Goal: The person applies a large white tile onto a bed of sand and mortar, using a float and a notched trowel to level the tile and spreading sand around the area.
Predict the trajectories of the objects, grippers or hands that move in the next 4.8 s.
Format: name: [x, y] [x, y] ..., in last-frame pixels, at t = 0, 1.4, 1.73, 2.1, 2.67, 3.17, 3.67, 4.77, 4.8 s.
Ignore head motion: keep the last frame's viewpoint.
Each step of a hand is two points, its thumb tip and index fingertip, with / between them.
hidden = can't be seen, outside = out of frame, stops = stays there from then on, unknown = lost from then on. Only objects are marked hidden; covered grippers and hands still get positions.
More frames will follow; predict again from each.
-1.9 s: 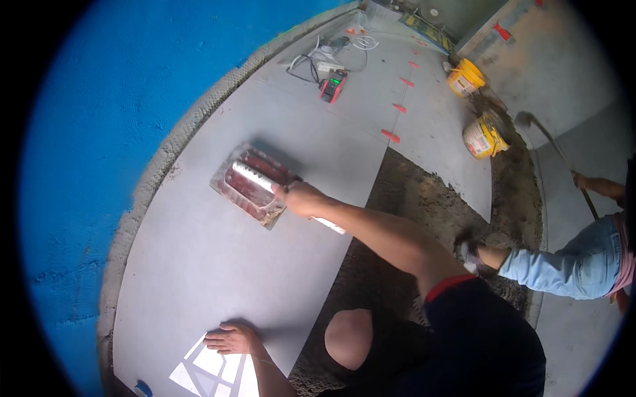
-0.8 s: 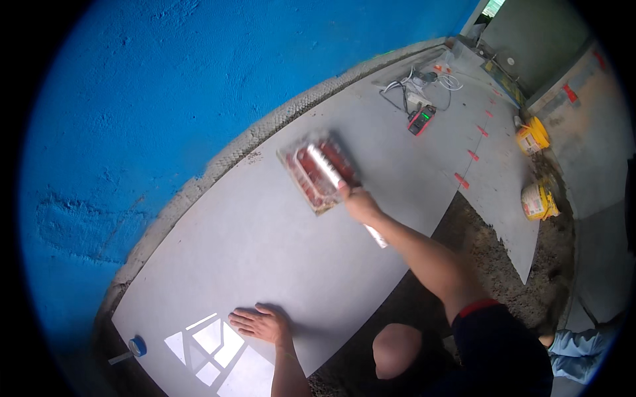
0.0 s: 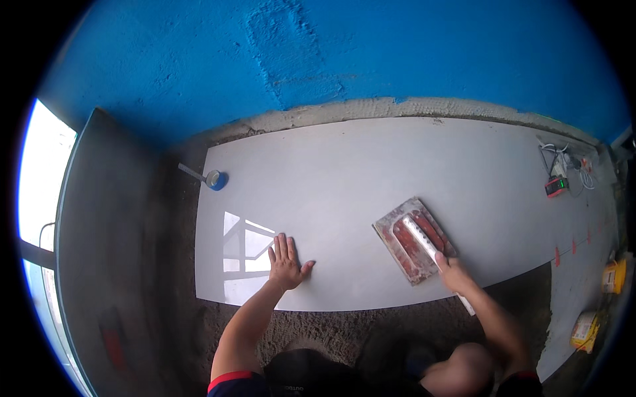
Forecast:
red rectangular tile beating float with white handle: [414, 239] [359, 233] [286, 168] [324, 201] [215, 113] [191, 133] [263, 187] [341, 248] [346, 249]
right hand: [438, 250]/[441, 270] [383, 243]/[397, 255] [353, 194]/[369, 218] [343, 206]/[364, 221] [250, 136]/[268, 151] [222, 135]/[244, 152] [274, 182]/[292, 195] [365, 254]/[383, 260] [371, 256]/[388, 262]

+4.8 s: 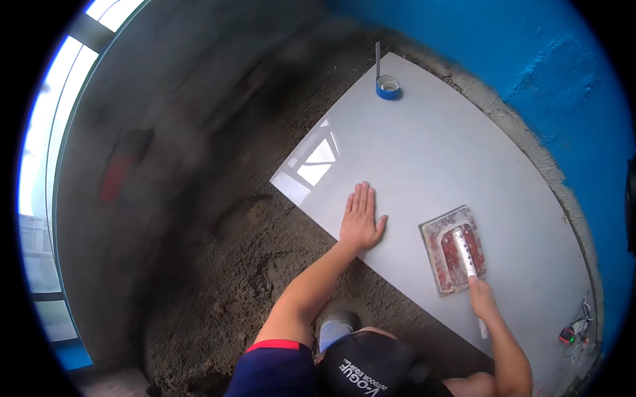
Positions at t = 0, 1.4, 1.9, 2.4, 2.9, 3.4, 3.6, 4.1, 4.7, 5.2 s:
red rectangular tile beating float with white handle: [453, 250] [482, 298] [511, 290] [509, 309] [497, 349] [462, 393] outside [491, 385] stops
left hand: [385, 215]/[370, 187] [348, 214]/[339, 195] [352, 214]/[344, 194] [409, 247]/[409, 218] [471, 303]/[481, 280] [472, 309]/[484, 287] [467, 324]/[483, 300] [462, 333]/[483, 306] unknown
right hand: [473, 275]/[471, 286] [487, 322]/[475, 330] [509, 304]/[490, 313] [496, 320]/[481, 324] [481, 377]/[460, 389] outside outside outside outside outside

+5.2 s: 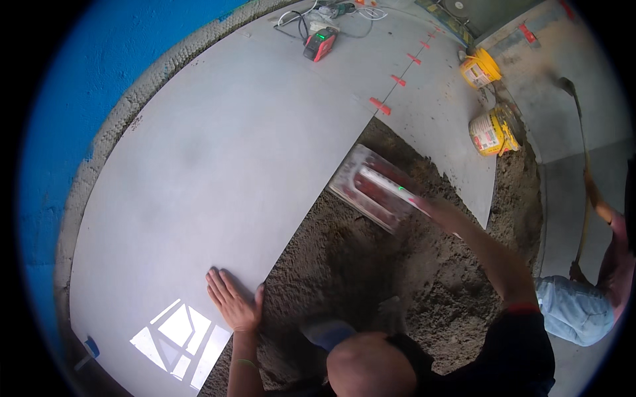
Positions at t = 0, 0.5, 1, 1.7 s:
red rectangular tile beating float with white handle: [375, 188] [288, 177] [174, 176] [168, 170]
right hand: [420, 199]/[427, 220] [315, 211]/[329, 232] [267, 195]/[274, 164] [338, 115]/[367, 113]

